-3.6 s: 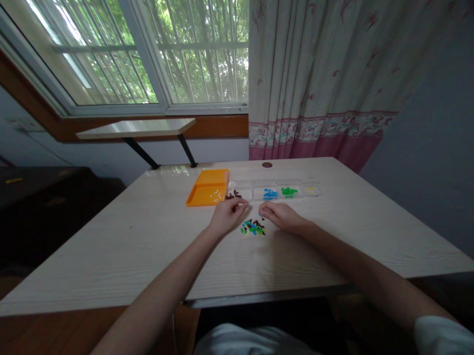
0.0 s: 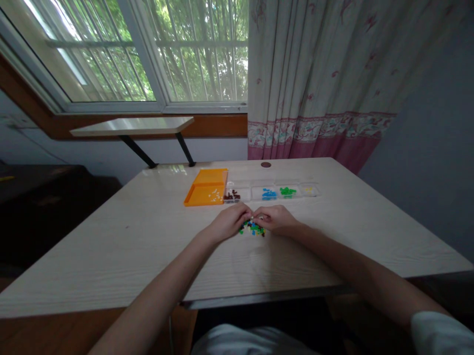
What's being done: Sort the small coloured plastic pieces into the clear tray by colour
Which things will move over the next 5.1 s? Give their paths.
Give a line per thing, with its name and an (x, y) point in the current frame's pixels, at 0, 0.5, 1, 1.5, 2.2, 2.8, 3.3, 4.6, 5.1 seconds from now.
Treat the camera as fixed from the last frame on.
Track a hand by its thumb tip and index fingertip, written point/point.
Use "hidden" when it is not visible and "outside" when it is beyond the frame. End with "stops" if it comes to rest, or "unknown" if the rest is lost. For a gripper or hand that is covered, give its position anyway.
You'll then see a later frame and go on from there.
small white plastic piece: (252, 216) (254, 214) (250, 209) (243, 199) (239, 197) hidden hidden hidden hidden
small yellow plastic piece: hidden hidden hidden hidden hidden hidden (262, 222) (255, 213) (255, 212)
left hand: (249, 215)/(251, 218) (255, 218)/(253, 216) (249, 210)/(248, 211) (241, 204)/(242, 202) (236, 198)/(236, 198) (211, 193)/(210, 192) (243, 212)/(246, 213) (256, 216)/(254, 218) (254, 214)/(254, 217)
right hand: (255, 221)/(254, 218) (257, 217)/(258, 216) (260, 219)/(261, 218) (267, 235)/(264, 232) (271, 230)/(263, 230) (271, 229)/(262, 228) (271, 225)/(264, 225) (258, 216)/(256, 213) (258, 215)/(255, 213)

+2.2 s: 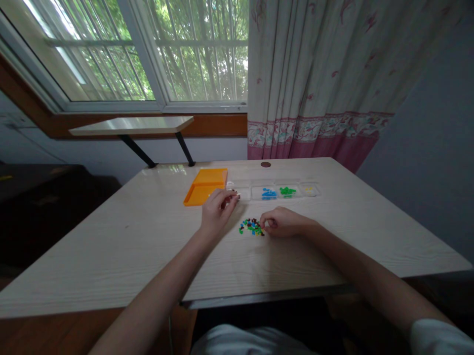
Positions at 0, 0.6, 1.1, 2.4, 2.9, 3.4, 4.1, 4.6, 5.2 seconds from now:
small yellow plastic piece: hidden hidden (262, 222) (255, 213) (255, 212) (265, 201) (273, 196) (282, 191) (311, 187)
left hand: (236, 198)/(236, 197) (210, 192)/(209, 192) (243, 212)/(246, 212) (256, 215)/(254, 218) (254, 214)/(254, 217) (247, 222)/(240, 225) (240, 231)/(239, 231) (233, 227)/(236, 229) (238, 221)/(239, 224)
right hand: (271, 230)/(262, 230) (271, 228)/(262, 228) (271, 225)/(264, 224) (258, 216)/(256, 213) (258, 215)/(255, 213) (268, 204)/(265, 203) (276, 197)/(272, 195) (285, 192)/(281, 191) (316, 185)/(314, 186)

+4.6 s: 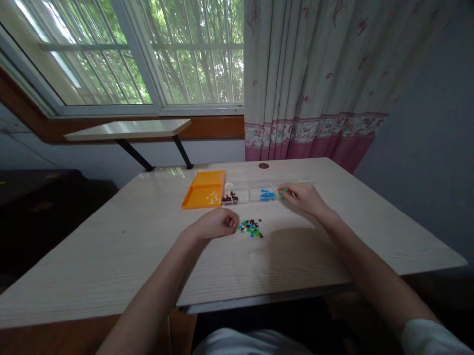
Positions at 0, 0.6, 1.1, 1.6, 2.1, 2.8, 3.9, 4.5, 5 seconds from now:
small yellow plastic piece: (279, 192) (309, 187) hidden hidden hidden hidden hidden hidden hidden
small green plastic piece: hidden hidden (249, 216) (252, 216) (268, 198) (275, 191) hidden hidden hidden
left hand: (232, 230)/(235, 231) (236, 223)/(237, 226) (245, 216)/(247, 219) (250, 217)/(250, 221) (245, 223)/(244, 223) (244, 221)/(244, 223) (253, 214)/(248, 211) (253, 215)/(250, 210) (254, 217)/(252, 212)
right hand: (283, 193)/(279, 191) (314, 185)/(312, 186) (256, 220)/(254, 218) (255, 222)/(254, 222) (270, 202)/(268, 201) (279, 194)/(276, 192) (254, 217)/(251, 212) (256, 215)/(254, 212) (255, 216)/(253, 216)

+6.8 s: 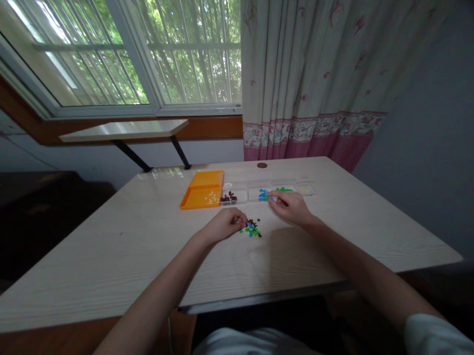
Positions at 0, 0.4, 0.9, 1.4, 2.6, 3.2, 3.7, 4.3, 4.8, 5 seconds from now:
small green plastic piece: (268, 197) (269, 196) (285, 185) hidden hidden hidden hidden hidden hidden hidden
small brown plastic piece: hidden hidden hidden (249, 219) (251, 213) (235, 198) (233, 197) hidden hidden hidden
left hand: (244, 225)/(247, 226) (243, 227)/(246, 225) (242, 227)/(245, 226) (244, 222)/(248, 220) (248, 217)/(250, 214) (230, 200)/(230, 198) (230, 199)/(229, 197) (235, 201)/(235, 201) (254, 219)/(252, 219) (255, 218)/(252, 217)
right hand: (270, 201)/(267, 197) (271, 199)/(268, 195) (289, 187)/(287, 184) (281, 193)/(277, 191) (256, 216)/(253, 213) (262, 220)/(257, 220) (263, 221)/(258, 220) (261, 215)/(257, 214) (257, 217)/(254, 214) (257, 217)/(253, 214)

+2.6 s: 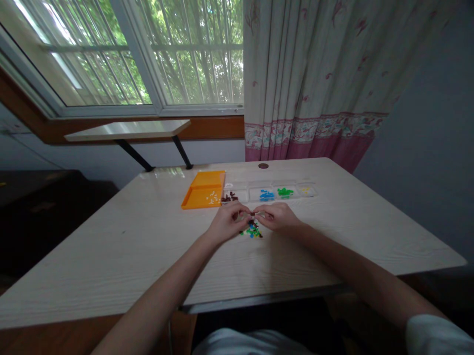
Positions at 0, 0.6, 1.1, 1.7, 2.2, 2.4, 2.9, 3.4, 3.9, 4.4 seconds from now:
small brown plastic piece: (253, 213) (236, 198) (234, 198) hidden hidden hidden hidden hidden hidden hidden
small brown plastic piece: hidden hidden (259, 220) (258, 214) (253, 215) (253, 214) (253, 213) (254, 214) (243, 200) (243, 200)
left hand: (250, 217)/(251, 214) (232, 200)/(231, 198) (231, 199)/(230, 197) (236, 202)/(236, 201) (255, 219)/(253, 219) (256, 219)/(254, 218) (254, 217)/(254, 216) (252, 217)/(253, 216) (239, 203)/(240, 200) (240, 203)/(242, 201)
right hand: (257, 217)/(255, 213) (263, 220)/(258, 221) (264, 221)/(259, 221) (262, 216)/(258, 215) (258, 217)/(255, 215) (258, 218)/(255, 214) (258, 216)/(255, 213) (257, 218)/(257, 214) (258, 224)/(253, 225) (261, 219)/(255, 221)

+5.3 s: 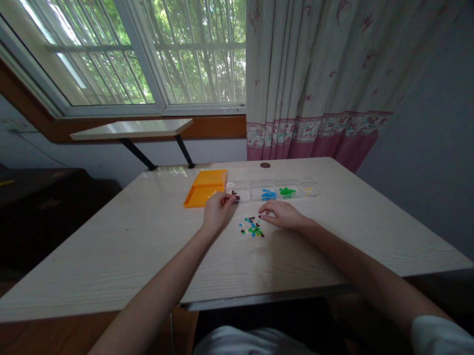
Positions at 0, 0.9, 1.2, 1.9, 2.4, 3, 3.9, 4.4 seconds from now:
small brown plastic piece: (260, 216) (255, 212) (255, 212) (245, 200) (244, 200) (237, 196) hidden hidden
left hand: (235, 199)/(235, 199) (254, 216)/(253, 214) (254, 216)/(254, 214) (244, 205)/(243, 202) (242, 205)/(242, 202) (237, 200)/(237, 198) (253, 216)/(254, 214) (253, 214)/(254, 212)

